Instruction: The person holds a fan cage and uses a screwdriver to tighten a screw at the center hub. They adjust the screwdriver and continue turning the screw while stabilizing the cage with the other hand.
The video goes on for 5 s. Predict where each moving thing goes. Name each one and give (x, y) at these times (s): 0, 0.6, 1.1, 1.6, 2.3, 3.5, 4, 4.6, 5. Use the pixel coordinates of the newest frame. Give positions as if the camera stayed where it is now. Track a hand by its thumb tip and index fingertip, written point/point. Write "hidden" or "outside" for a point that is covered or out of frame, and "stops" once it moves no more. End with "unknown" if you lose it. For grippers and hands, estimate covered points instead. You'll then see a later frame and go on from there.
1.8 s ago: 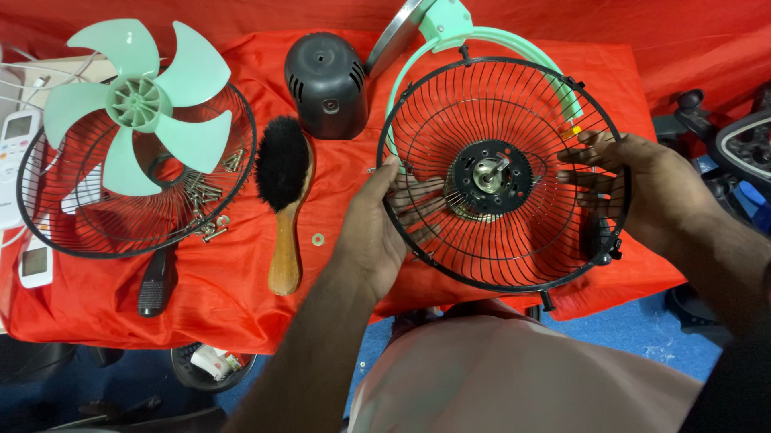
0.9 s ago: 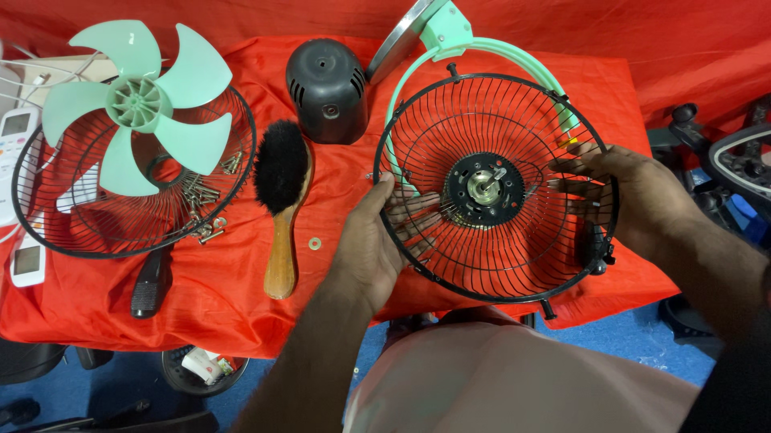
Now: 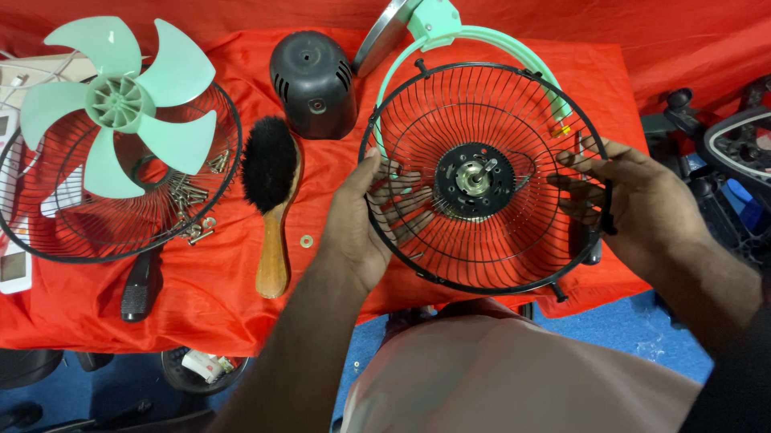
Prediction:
black wire fan cage with solid hub plate: (481, 180) (482, 180) (481, 181) (486, 177) (494, 174) (499, 188) (496, 188) (498, 190) (492, 193)
left hand: (370, 153)/(398, 166) (376, 161)/(404, 169) (376, 162)/(405, 172) (376, 158)/(405, 162) (384, 129)/(417, 150) (396, 183)/(423, 191) (391, 191)/(414, 194) (403, 162)/(421, 178) (395, 173)/(424, 188)
right hand: (595, 161)/(580, 152) (592, 155)/(575, 147) (592, 160)/(576, 151) (597, 150)/(580, 146) (610, 167)/(594, 159) (603, 149)/(584, 142) (600, 171)/(585, 159) (588, 155)/(571, 149) (577, 146)/(560, 147)

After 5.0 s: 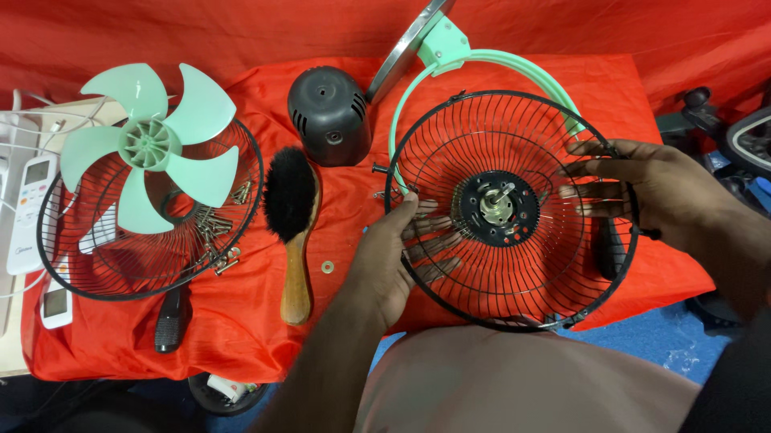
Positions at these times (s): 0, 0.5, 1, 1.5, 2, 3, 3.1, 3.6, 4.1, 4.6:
left hand: (407, 196)/(437, 208) (402, 192)/(434, 205) (403, 189)/(433, 200) (400, 168)/(431, 189) (403, 163)/(429, 182) (398, 157)/(430, 184) (399, 158)/(424, 185) (399, 149)/(433, 184) (400, 153)/(426, 187) (398, 151)/(437, 186)
right hand: (593, 158)/(575, 159) (595, 161)/(575, 167) (595, 162)/(576, 164) (596, 173)/(576, 174) (581, 184)/(554, 186) (589, 206)/(556, 199) (584, 197)/(551, 194) stops

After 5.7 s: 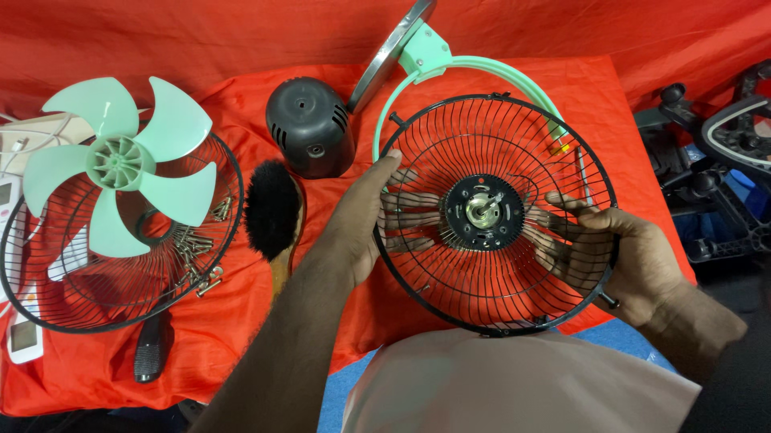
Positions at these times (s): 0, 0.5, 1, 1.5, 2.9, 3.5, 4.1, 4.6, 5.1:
left hand: (392, 153)/(411, 177) (393, 150)/(409, 173) (388, 143)/(409, 167) (382, 139)/(414, 162) (378, 136)/(418, 159) (378, 138)/(413, 161) (373, 136)/(410, 159) (368, 140)/(404, 162) (365, 149)/(392, 175)
right hand: (585, 216)/(549, 202) (586, 221)/(554, 209) (586, 221)/(550, 209) (585, 225)/(556, 214) (573, 236)/(587, 243) (573, 235)/(593, 250) (585, 254)/(569, 243) (579, 230)/(556, 225) (662, 206)/(590, 226)

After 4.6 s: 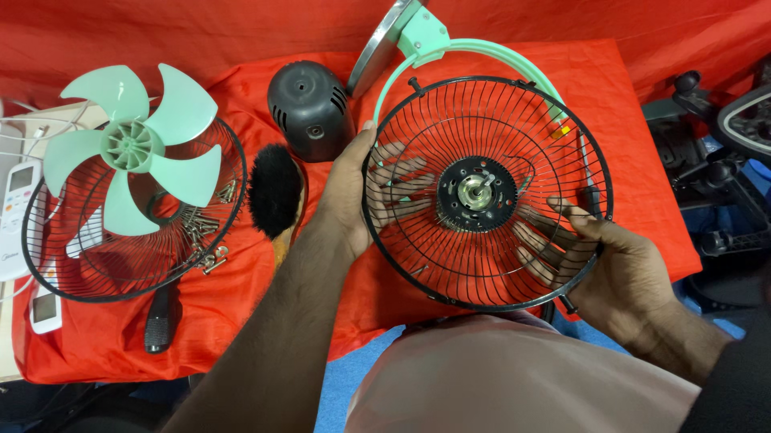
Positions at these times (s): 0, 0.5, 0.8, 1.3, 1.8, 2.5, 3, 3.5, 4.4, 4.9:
black wire fan cage with solid hub plate: (483, 194) (486, 192) (491, 189) (494, 186) (507, 194) (499, 194) stops
black-handled screwdriver: (593, 200) (593, 200) (593, 200) (593, 200) (591, 217) (702, 183) (693, 127) (681, 51) (677, 110) (666, 123)
left hand: (366, 125)/(403, 147) (362, 133)/(390, 159) (371, 153)/(388, 169) (393, 189)/(403, 199) (393, 186)/(356, 184) (340, 194)/(331, 197) (357, 213)/(353, 209) (374, 236)/(362, 233) (359, 253)/(353, 251) (329, 231)/(320, 239)
right hand: (578, 214)/(556, 209) (663, 187)/(589, 209) (650, 176)/(614, 190) (654, 158)/(614, 171) (586, 213)/(600, 188) (683, 176)/(663, 179) (745, 133)/(714, 134) (750, 113)/(715, 115) outside/(748, 139) outside/(762, 123)

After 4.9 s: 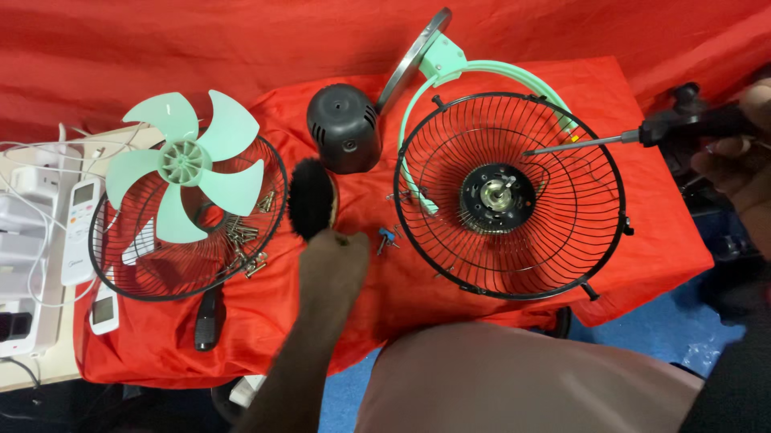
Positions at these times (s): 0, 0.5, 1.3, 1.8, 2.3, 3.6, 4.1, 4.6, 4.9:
black-handled screwdriver: (665, 130) (675, 127) (688, 126) (685, 91) (642, 92) (724, 121) (694, 199) (680, 200) (675, 201)
small metal screw: hidden (485, 152) (517, 165) (510, 157) hidden hidden hidden hidden hidden
left hand: (357, 237)/(349, 246) (485, 154)/(485, 136) (510, 167)/(507, 159) (509, 157)/(514, 164) (476, 165)/(477, 171) (498, 178)/(496, 180) stops
right hand: outside/(753, 127) (761, 101)/(760, 99) (761, 109)/(745, 114) (754, 60)/(742, 62) (657, 81)/(693, 41) (703, 54)/(728, 17) (603, 160)/(604, 145) stops

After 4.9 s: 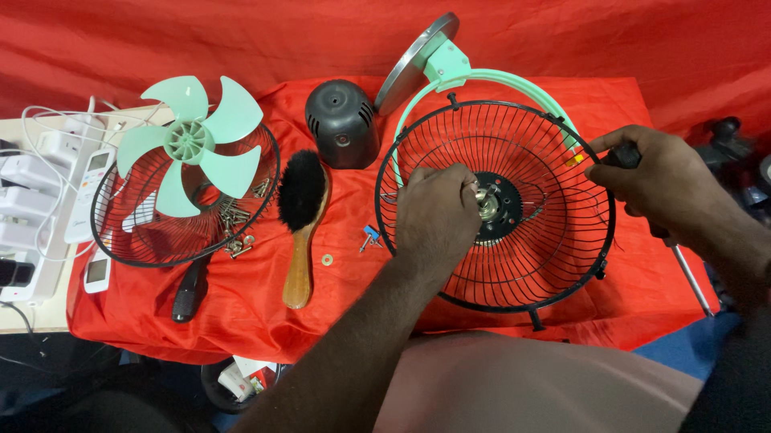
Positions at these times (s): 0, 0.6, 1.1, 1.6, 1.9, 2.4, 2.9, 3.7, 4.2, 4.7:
black-handled screwdriver: (659, 227) (659, 228) (657, 228) (667, 230) (688, 174) (571, 65) (555, 76) (533, 84) (517, 85) (507, 96)
left hand: (475, 187)/(472, 191) (476, 183)/(475, 189) (476, 183)/(474, 191) (473, 178)/(471, 185) (472, 166)/(474, 169) (475, 173)/(474, 181) (477, 174)/(475, 175) stops
right hand: (591, 177)/(598, 160) (596, 178)/(601, 165) (592, 177)/(600, 161) (592, 182)/(601, 166) (647, 112)/(650, 78) outside (570, 44)/(563, 19) (553, 51)/(546, 28) (547, 60)/outside (519, 76)/(530, 11)

